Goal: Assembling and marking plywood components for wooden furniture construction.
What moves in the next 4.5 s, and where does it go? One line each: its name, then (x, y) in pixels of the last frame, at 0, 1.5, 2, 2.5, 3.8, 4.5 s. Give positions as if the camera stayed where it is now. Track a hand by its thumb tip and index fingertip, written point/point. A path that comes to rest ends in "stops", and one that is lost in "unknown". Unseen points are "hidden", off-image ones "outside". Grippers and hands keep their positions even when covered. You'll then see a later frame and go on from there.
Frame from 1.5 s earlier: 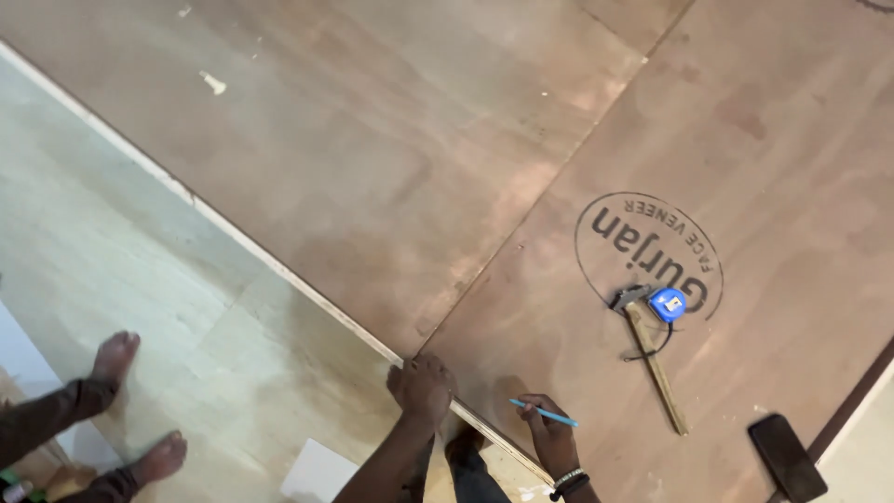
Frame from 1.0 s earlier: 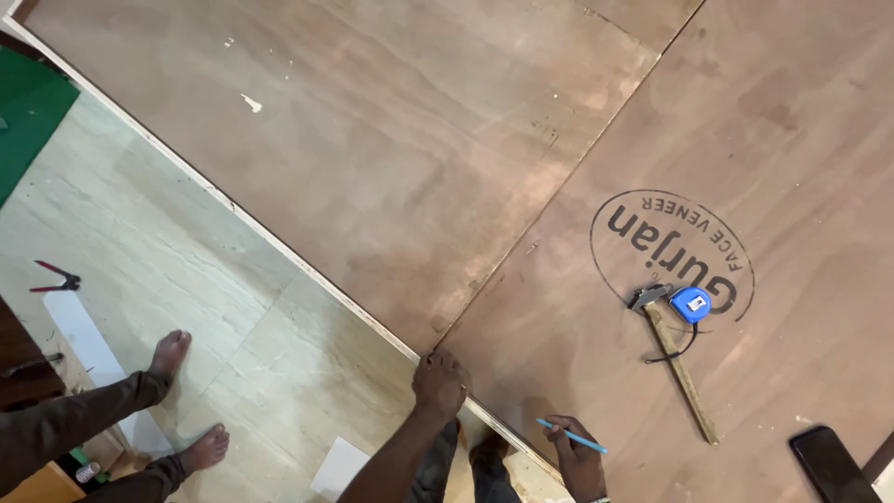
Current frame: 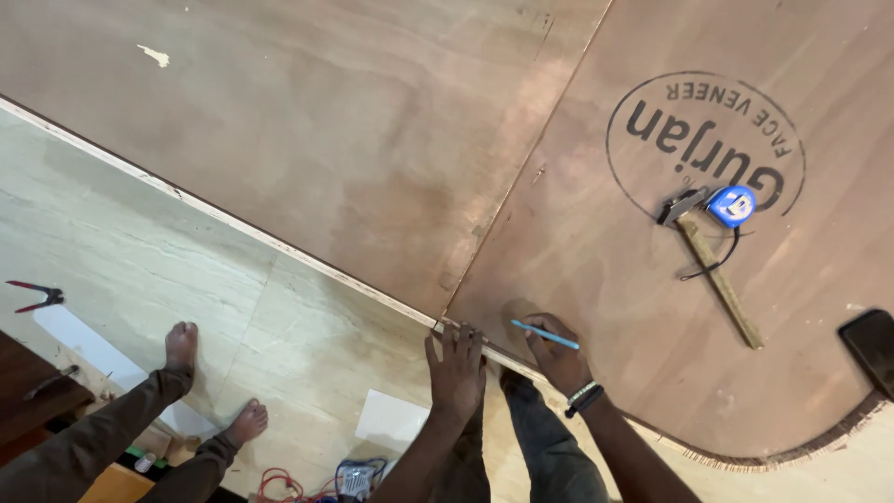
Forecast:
light blue pencil: (546, 334) (462, 317) (464, 317) (560, 321) (536, 347) (518, 340)
small wooden strip: hidden (469, 349) (469, 348) (474, 328) (485, 328) (487, 331)
left hand: (484, 366)/(476, 332) (484, 374)/(470, 335) (485, 375)/(472, 333) (460, 331)/(462, 320) (475, 324)/(468, 312) (480, 333)/(485, 328)
right hand: (527, 330)/(526, 323) (457, 320)/(447, 308) (461, 319)/(450, 309) (543, 311)/(539, 309) (525, 343)/(518, 334) (513, 343)/(506, 333)

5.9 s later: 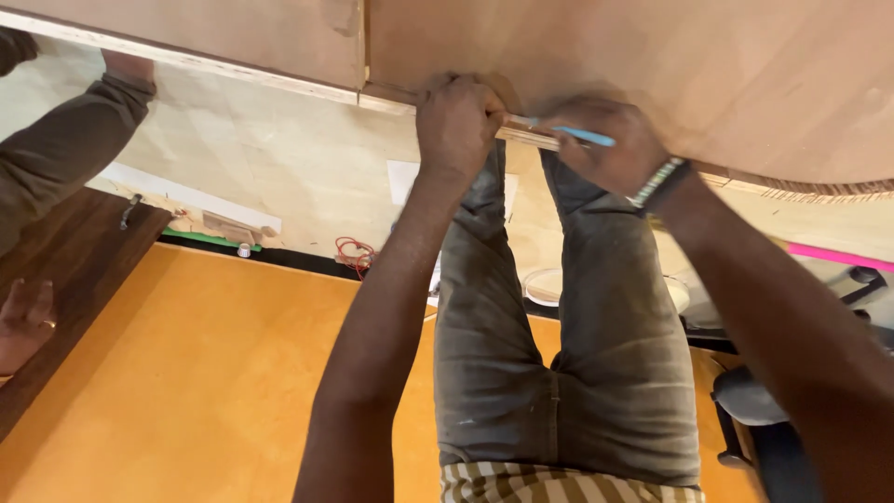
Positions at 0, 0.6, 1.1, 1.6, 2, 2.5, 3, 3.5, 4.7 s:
light blue pencil: (573, 133) (680, 158) (738, 169) (807, 184) (816, 187) (847, 191) (823, 192) (885, 187) (843, 211)
small wooden strip: (515, 122) (597, 140) (652, 148) (704, 166) (714, 168) (717, 176) (735, 178) (775, 184) (775, 185)
left hand: (508, 116)/(501, 116) (582, 135)/(574, 133) (633, 146)/(628, 143) (681, 157)/(672, 154) (687, 158)/(682, 155) (691, 165)/(688, 159) (713, 169)/(707, 166) (743, 174)/(741, 174) (767, 180)/(751, 178)
right hand: (560, 141)/(543, 123) (660, 164)/(645, 146) (715, 181)/(701, 157) (780, 187)/(769, 165) (787, 189)/(772, 172) (818, 184)/(805, 171) (798, 193)/(790, 181) (860, 195)/(844, 184) (826, 215)/(831, 199)

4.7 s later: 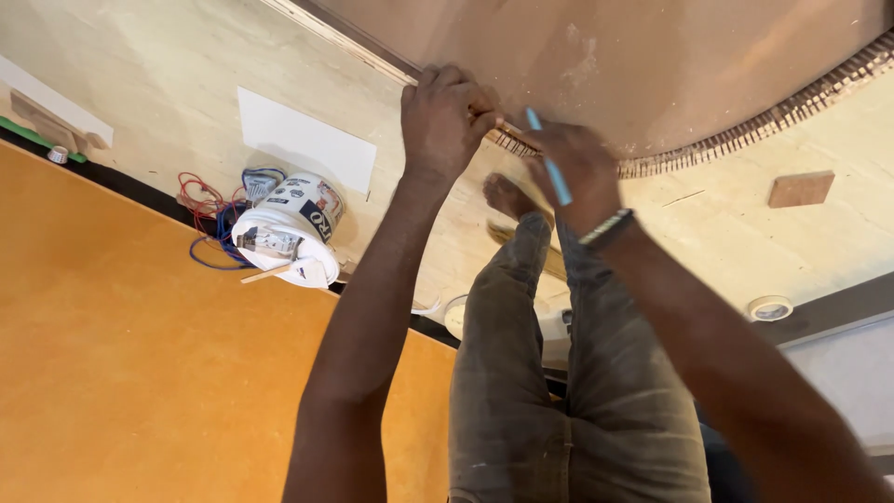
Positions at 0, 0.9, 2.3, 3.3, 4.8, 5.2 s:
light blue pencil: (548, 156) (570, 157) (548, 155) (558, 168) (585, 155) (586, 147)
small wooden strip: (510, 130) (516, 135) (522, 134) (543, 165) stops
left hand: (503, 122)/(488, 115) (501, 117)/(488, 109) (525, 143)/(499, 98) (536, 179)/(543, 205) (545, 174)/(529, 191) (547, 179)/(544, 195)
right hand: (536, 161)/(535, 137) (554, 156)/(555, 141) (528, 149)/(538, 140) (548, 160)/(550, 154) (576, 160)/(553, 139) (578, 152)/(554, 132)

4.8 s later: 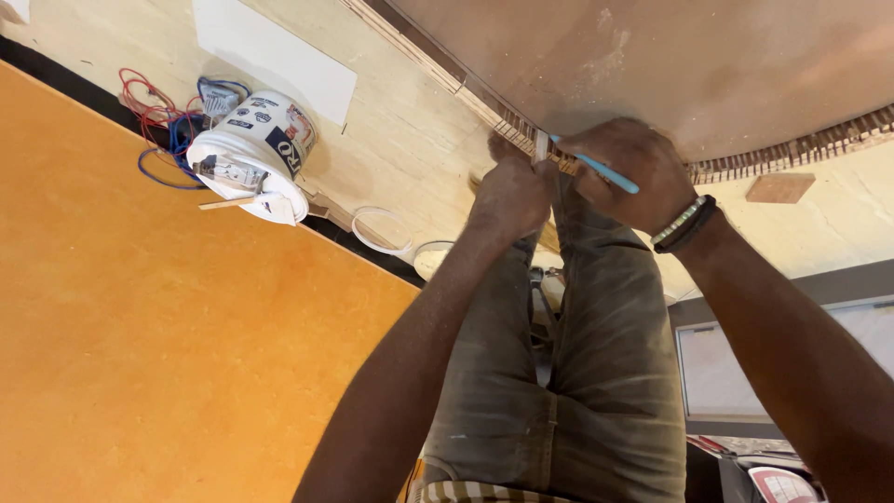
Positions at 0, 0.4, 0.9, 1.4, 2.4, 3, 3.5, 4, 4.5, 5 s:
light blue pencil: (596, 165) (601, 161) (598, 163) (618, 164) (615, 177) (619, 172) (613, 174) (611, 180) (610, 180) (626, 183)
small wooden strip: (541, 149) (544, 150) (550, 153) (552, 153) (559, 152) (566, 161) (565, 161) (574, 168) (581, 167) (584, 179)
left hand: (547, 163)/(525, 176) (548, 171)/(541, 184) (558, 179)/(552, 198) (558, 184)/(553, 189) (568, 195)/(565, 172) (571, 173)/(566, 191) (577, 173)/(568, 198) (588, 184)/(590, 207) (598, 186)/(597, 204) (591, 190)/(591, 219)
right hand: (586, 167)/(566, 141) (591, 163)/(569, 137) (587, 166)/(569, 142) (602, 165)/(587, 147) (604, 181)/(587, 167) (608, 174)/(585, 155) (600, 175)/(583, 162) (601, 180)/(583, 164) (600, 183)/(581, 168) (610, 185)/(593, 170)

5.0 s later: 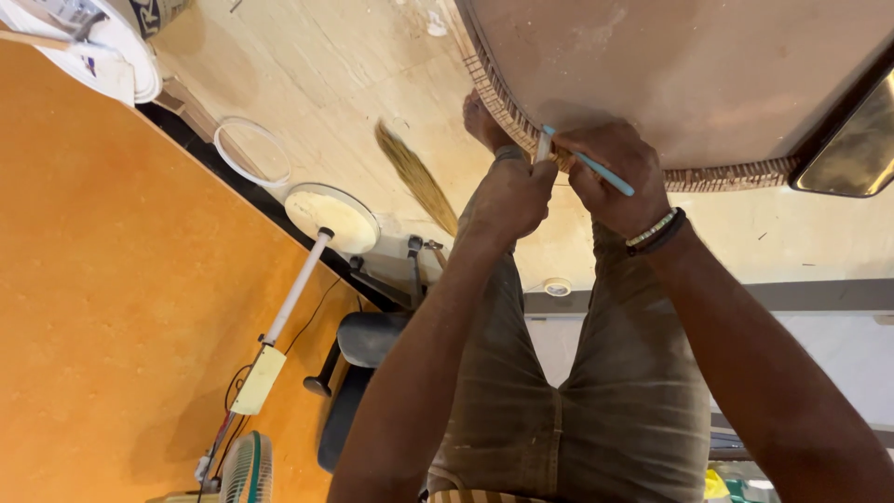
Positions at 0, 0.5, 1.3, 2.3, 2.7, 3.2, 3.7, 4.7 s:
light blue pencil: (590, 162) (586, 156) (591, 169) (657, 202) (607, 187) (590, 175) (592, 177) (606, 188)
small wooden strip: (542, 148) (534, 139) (532, 139) (551, 123) (551, 150) (545, 147) (542, 146) (552, 164)
left hand: (548, 160)/(533, 191) (541, 151)/(530, 181) (545, 158)/(536, 129) (557, 152)/(560, 128) (560, 168)/(555, 171) (554, 157)/(545, 169) (548, 168)/(547, 174) (559, 178)/(556, 194)
right hand: (574, 159)/(563, 140) (571, 155)/(562, 134) (578, 165)/(568, 145) (633, 204)/(619, 183) (589, 179)/(581, 158) (579, 174)/(565, 158) (581, 177)/(568, 160) (593, 185)/(579, 167)

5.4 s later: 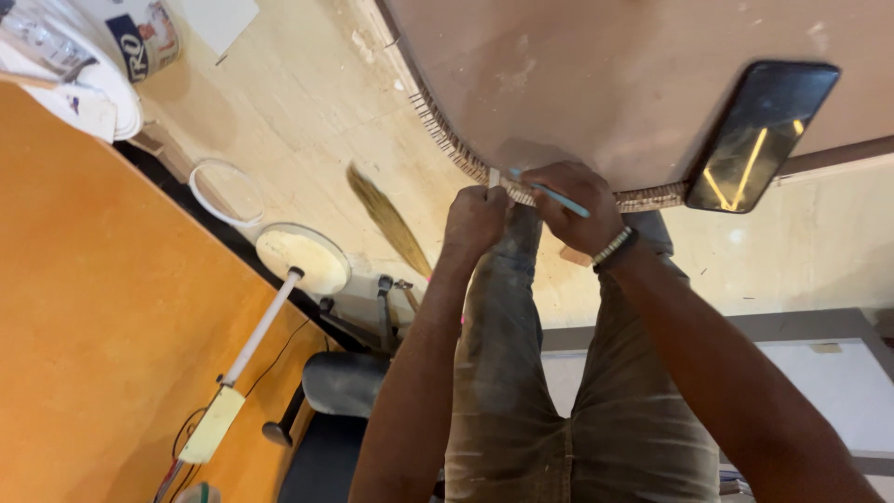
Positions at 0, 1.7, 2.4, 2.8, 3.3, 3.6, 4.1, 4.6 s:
light blue pencil: (552, 194) hidden (528, 168) (519, 170) (519, 171) (530, 166) (551, 207) (561, 210)
small wooden strip: (493, 179) (503, 189) (510, 185) (497, 184) (496, 186) (504, 181) (500, 201) (502, 190)
left hand: (501, 188)/(501, 205) (508, 198)/(516, 216) (558, 232)/(520, 191) (512, 239)/(507, 227) (512, 229)/(509, 219) (497, 215)/(498, 205) (502, 216)/(498, 216) (501, 199)/(491, 206)

